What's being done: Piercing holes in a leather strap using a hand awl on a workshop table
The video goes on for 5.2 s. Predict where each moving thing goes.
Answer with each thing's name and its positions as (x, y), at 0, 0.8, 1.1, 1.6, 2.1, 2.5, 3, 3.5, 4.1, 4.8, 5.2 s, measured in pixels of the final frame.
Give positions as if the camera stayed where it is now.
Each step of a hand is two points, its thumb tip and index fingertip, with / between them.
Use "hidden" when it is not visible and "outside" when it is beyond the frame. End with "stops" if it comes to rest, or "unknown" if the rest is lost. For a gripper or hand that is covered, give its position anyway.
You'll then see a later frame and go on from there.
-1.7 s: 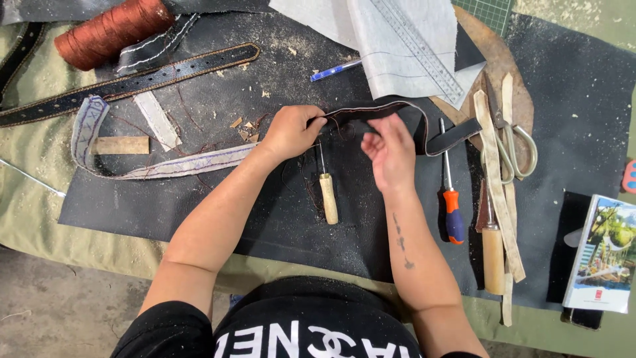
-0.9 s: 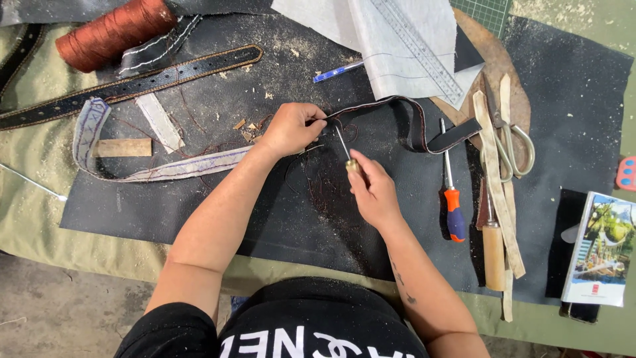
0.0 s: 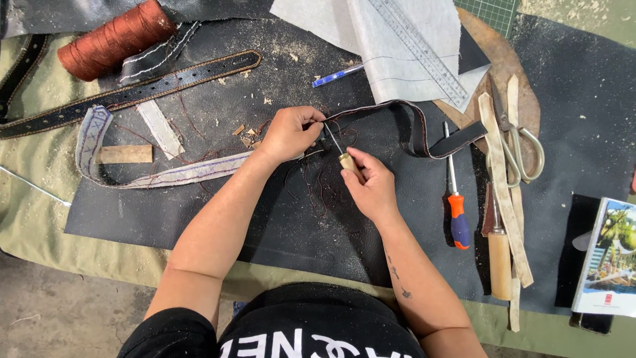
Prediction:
wooden-handled awl: (345, 157) (344, 155) (345, 156) (343, 157) (343, 157) (341, 158) (339, 152) stops
left hand: (317, 126)/(323, 121) (318, 123)/(323, 120) (316, 123)/(323, 117) (318, 122)/(324, 117) (318, 123)/(324, 119) (318, 123)/(323, 118) (316, 120)/(319, 117) (313, 117)/(317, 115) (313, 118)/(316, 116) (314, 118)/(313, 100) (317, 117)/(315, 112)
right hand: (345, 171)/(348, 150) (353, 165)/(350, 148) (355, 165)/(350, 148) (351, 165)/(345, 148) (353, 166)/(345, 149) (343, 169)/(344, 146) (341, 163)/(339, 143) (344, 154)/(335, 140) (337, 156)/(334, 138) stops

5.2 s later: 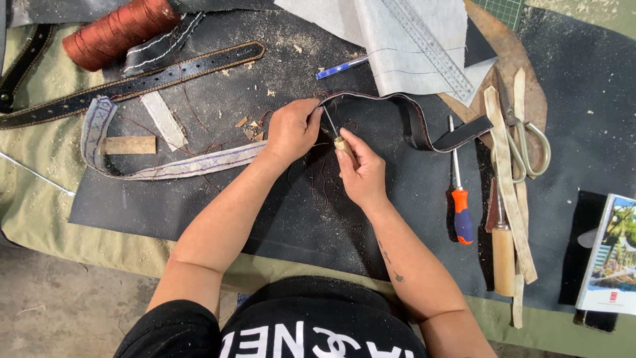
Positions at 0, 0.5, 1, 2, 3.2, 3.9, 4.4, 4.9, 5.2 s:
left hand: (320, 109)/(318, 104) (322, 116)/(322, 117) (324, 114)/(324, 118) (318, 108)/(322, 106) (323, 114)/(328, 115) (330, 120)/(324, 94) (323, 113)/(331, 107) (327, 117)/(326, 124) (328, 119)/(326, 123)
right hand: (341, 152)/(342, 131) (348, 153)/(347, 132) (358, 149)/(343, 136) (338, 162)/(338, 135) (349, 155)/(338, 140) (352, 154)/(355, 129) (348, 155)/(351, 131) (349, 154)/(348, 134) (356, 151)/(345, 136)

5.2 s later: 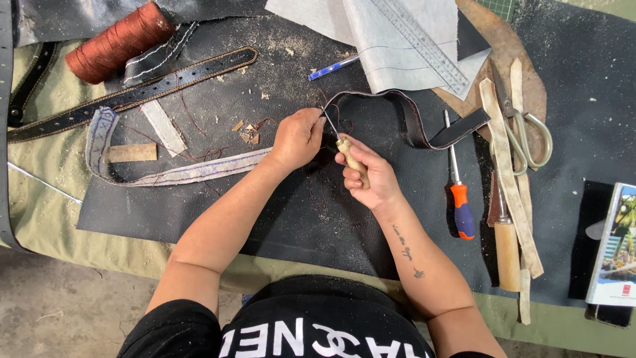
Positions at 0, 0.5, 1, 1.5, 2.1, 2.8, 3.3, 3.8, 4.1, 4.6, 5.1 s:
left hand: (323, 119)/(322, 123) (330, 128)/(329, 130) (326, 120)/(328, 118) (322, 118)/(324, 117) (309, 102)/(319, 89) (312, 104)/(317, 99) (312, 110)/(315, 112) (252, 110)/(256, 111) (312, 108)/(313, 90) (325, 121)/(325, 101) (323, 116)/(323, 106)
right hand: (351, 150)/(340, 135) (346, 153)/(347, 130) (347, 148)/(338, 127) (337, 156)/(336, 132) stops

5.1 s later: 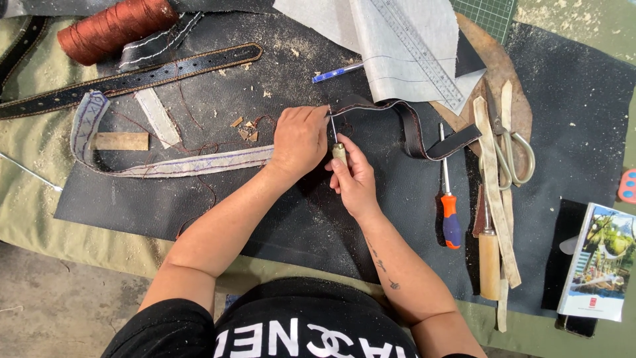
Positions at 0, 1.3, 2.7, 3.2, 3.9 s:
left hand: (325, 119)/(326, 110) (324, 114)/(326, 113) (317, 107)/(323, 108) (313, 108)/(320, 112) (311, 110)/(319, 113)

